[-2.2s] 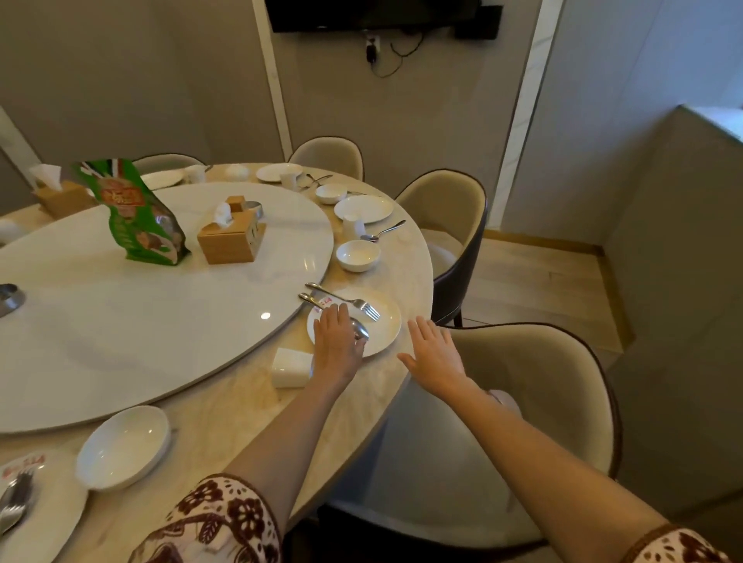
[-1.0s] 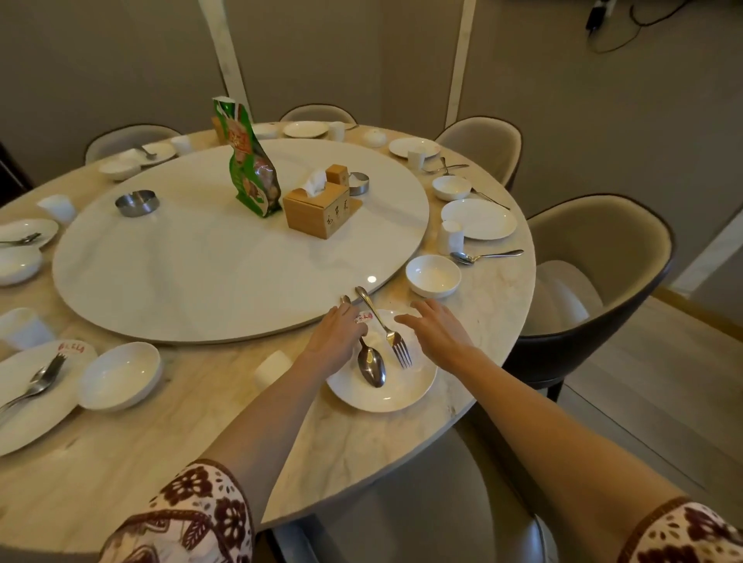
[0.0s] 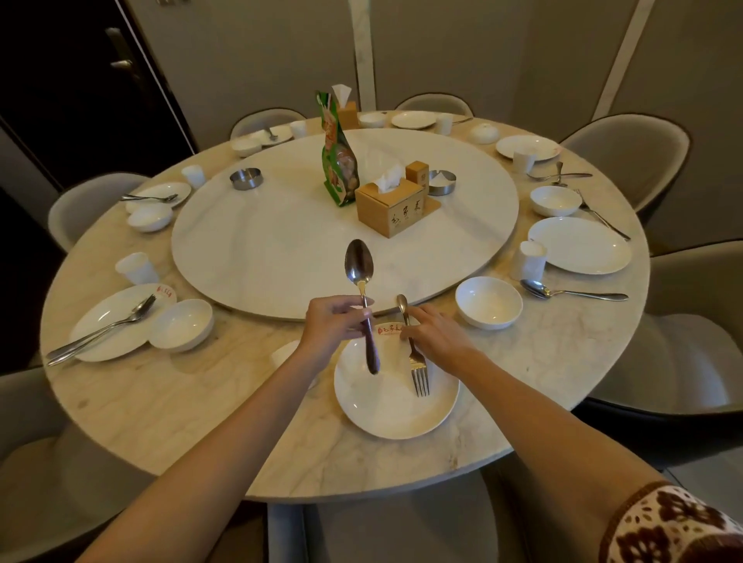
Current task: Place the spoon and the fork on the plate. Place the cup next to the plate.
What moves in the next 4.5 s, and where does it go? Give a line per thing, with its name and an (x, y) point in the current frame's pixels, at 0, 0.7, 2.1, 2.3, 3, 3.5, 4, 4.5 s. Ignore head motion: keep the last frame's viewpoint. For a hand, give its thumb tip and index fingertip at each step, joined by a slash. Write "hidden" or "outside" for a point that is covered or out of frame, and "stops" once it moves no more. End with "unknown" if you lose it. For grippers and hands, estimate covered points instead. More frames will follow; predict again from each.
metal spoon: (365, 302) (340, 327) (390, 387) (390, 387) (393, 388) (395, 389) (396, 388) (394, 366)
metal fork: (412, 346) (402, 343) (410, 385) (408, 385) (404, 390) (403, 390) (403, 389) (395, 367)
left hand: (367, 313)/(370, 303) (346, 332)/(350, 326) (391, 397)/(396, 389) (391, 398)/(396, 389) (394, 394)/(395, 384) (393, 397)/(397, 383) (394, 398)/(395, 388) (299, 343)/(298, 336)
right hand: (411, 350)/(402, 335) (430, 354)/(413, 340) (409, 385)/(406, 384) (412, 389)/(408, 385) (401, 391)/(403, 385) (403, 389)/(403, 385) (400, 388)/(402, 384) (348, 384)/(351, 375)

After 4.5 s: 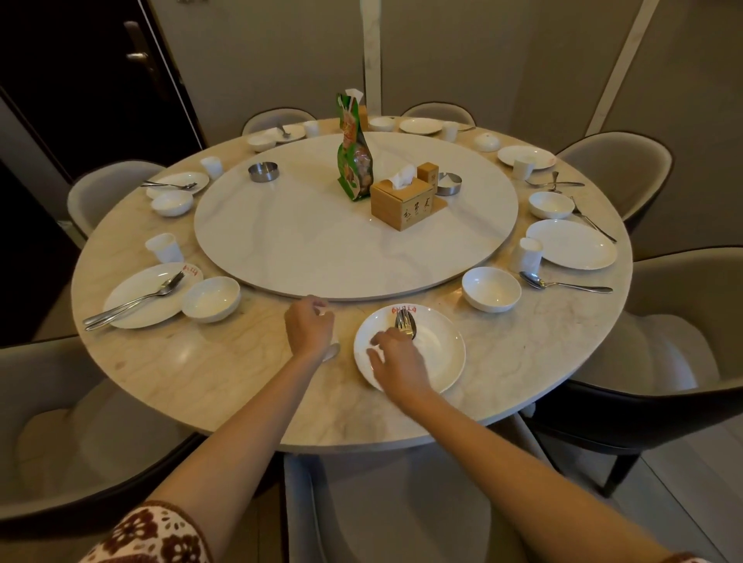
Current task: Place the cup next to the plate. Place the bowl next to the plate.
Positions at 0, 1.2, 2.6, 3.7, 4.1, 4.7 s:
small white cup: (329, 349) (333, 313) (341, 317) stops
small white bowl: (491, 289) (491, 289) (495, 288) (467, 304) stops
left hand: (328, 313)/(326, 307) (358, 329)/(329, 305) (485, 297)/(461, 281) (438, 294)/(438, 299) (521, 271)/(520, 265) (581, 247)/(566, 252)
right hand: (371, 348)/(373, 342) (320, 416)/(322, 378) (513, 304)/(518, 277) (498, 310)/(495, 307) (561, 283)/(550, 286) (632, 251)/(621, 258)

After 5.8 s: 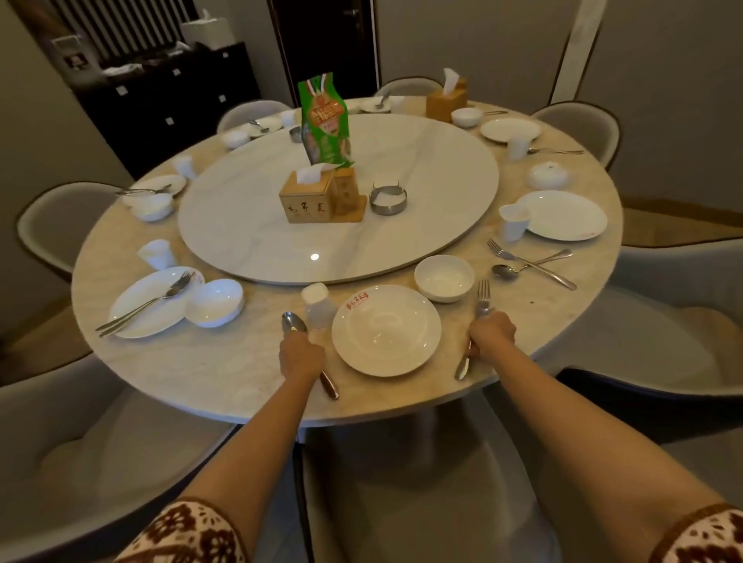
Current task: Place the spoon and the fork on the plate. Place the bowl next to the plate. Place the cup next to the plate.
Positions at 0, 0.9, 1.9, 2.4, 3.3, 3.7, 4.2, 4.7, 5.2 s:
metal spoon: (310, 355) (344, 353) (384, 344) stops
metal fork: (475, 329) (380, 338) (391, 345) stops
small white cup: (318, 304) (318, 304) (318, 304) (318, 304) (318, 304) (318, 304) (318, 310) (318, 316) (303, 302)
left hand: (315, 350)/(306, 345) (350, 357)/(346, 350) (381, 351)/(384, 345) (377, 314)/(383, 308) (442, 300)/(427, 275) (424, 305)/(411, 276) (335, 310)/(333, 277) (333, 320)/(323, 294) (310, 284)/(305, 291)
right hand: (474, 332)/(479, 325) (379, 345)/(383, 343) (395, 344)/(393, 346) (421, 335)/(419, 334) (458, 295)/(465, 281) (467, 291)/(477, 290) (437, 352)/(461, 326) stops

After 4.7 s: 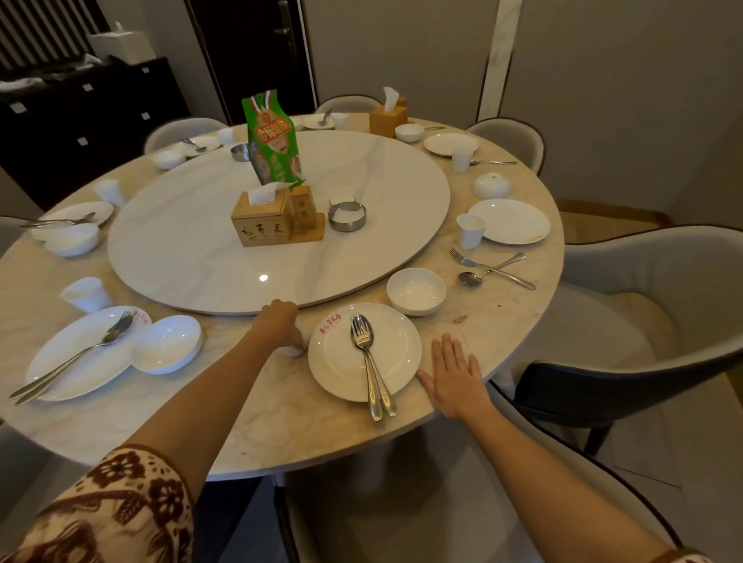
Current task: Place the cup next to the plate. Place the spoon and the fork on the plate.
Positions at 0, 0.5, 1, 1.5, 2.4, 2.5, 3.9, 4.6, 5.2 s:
small white cup: (290, 345) (274, 332) (279, 328) (291, 323) (290, 329) stops
metal fork: (492, 269) (492, 269) (492, 269) (492, 269) (492, 269) (492, 269) (494, 265) (491, 270) (533, 228)
metal spoon: (490, 270) (490, 270) (490, 270) (490, 270) (490, 270) (490, 270) (496, 268) (485, 274) (540, 242)
left hand: (307, 347)/(292, 321) (280, 312)/(274, 320) (294, 317)/(274, 321) (312, 324)/(276, 316) (308, 339)/(250, 331) (312, 342)/(257, 332) (513, 266)/(500, 266) (511, 277)/(500, 280) (540, 235)/(539, 238)
right hand: (419, 369)/(437, 338) (418, 370)/(436, 338) (417, 370)/(435, 339) (417, 370)/(435, 338) (418, 368)/(436, 340) (418, 369)/(436, 339) (522, 264)/(510, 264) (502, 262)/(493, 263) (546, 244)/(543, 246)

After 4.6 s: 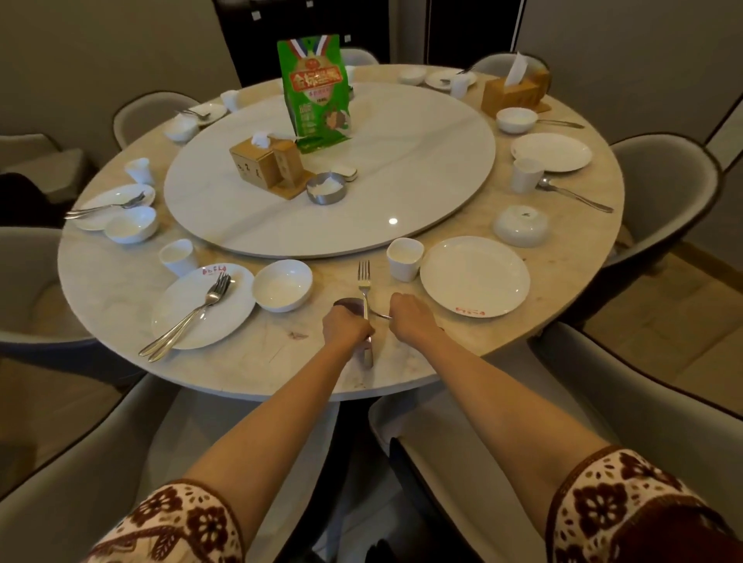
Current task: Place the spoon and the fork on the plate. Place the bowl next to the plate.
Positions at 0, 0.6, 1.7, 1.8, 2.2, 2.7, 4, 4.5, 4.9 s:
metal fork: (366, 311) (428, 297) (525, 297) (527, 294) (531, 290) (529, 295) (589, 262) stops
metal spoon: (381, 315) (458, 320) (507, 293) (505, 292) (503, 293) (506, 294) hidden hidden hidden
small white bowl: (521, 225) (521, 225) (521, 225) (521, 225) (521, 225) (521, 225) (530, 207) (520, 199) (511, 207)
left hand: (374, 332)/(367, 327) (431, 308)/(427, 310) (499, 309)/(502, 309) (499, 306)/(501, 307) (503, 302)/(500, 303) (494, 302)/(488, 303) (510, 227)/(505, 203) (490, 195)/(482, 202) (482, 215)/(469, 219)
right hand: (399, 313)/(397, 308) (460, 326)/(459, 326) (503, 299)/(500, 292) (504, 295)/(498, 292) (503, 292)/(495, 295) (502, 296)/(494, 294) (520, 212)/(512, 205) (511, 174)/(503, 199) (505, 200)/(495, 206)

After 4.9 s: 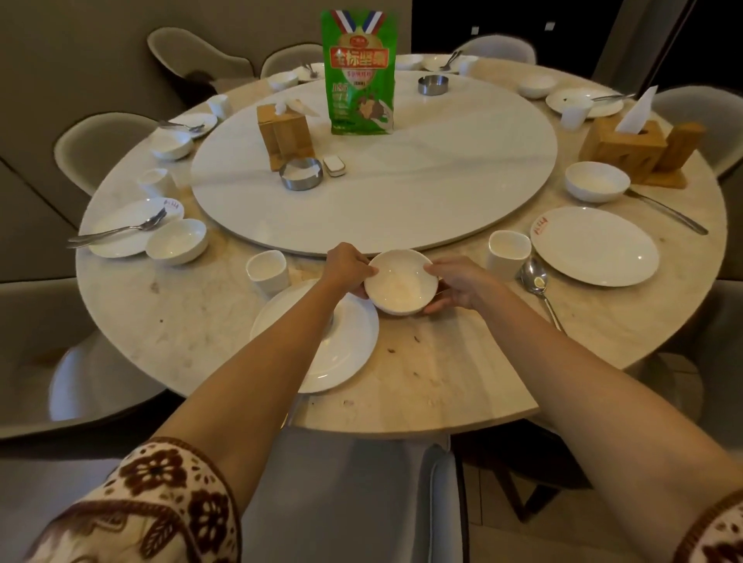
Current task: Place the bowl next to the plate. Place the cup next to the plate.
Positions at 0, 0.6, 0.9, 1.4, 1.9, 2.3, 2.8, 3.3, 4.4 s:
small white bowl: (401, 282) (397, 280) (394, 282) (382, 285) (382, 285) (382, 285) (382, 285) (382, 285) (397, 282)
white plate with red lettering: (315, 335) (315, 335) (315, 335) (315, 335) (319, 330) (325, 323) (323, 323) (317, 320) (317, 320)
left hand: (378, 274)/(371, 271) (359, 280)/(372, 276) (338, 281)/(342, 265) (245, 330)/(245, 334) (255, 331)/(263, 333) (268, 323)/(271, 322) (280, 286)/(235, 261) (276, 279)/(243, 264) (256, 314)/(257, 311)
right hand: (421, 271)/(421, 273) (420, 273)/(423, 277) (418, 280)/(423, 283) (386, 337)/(381, 336) (379, 341)/(388, 321) (390, 338)/(389, 320) (384, 338)/(384, 316) (381, 321)/(380, 308) (406, 305)/(427, 299)

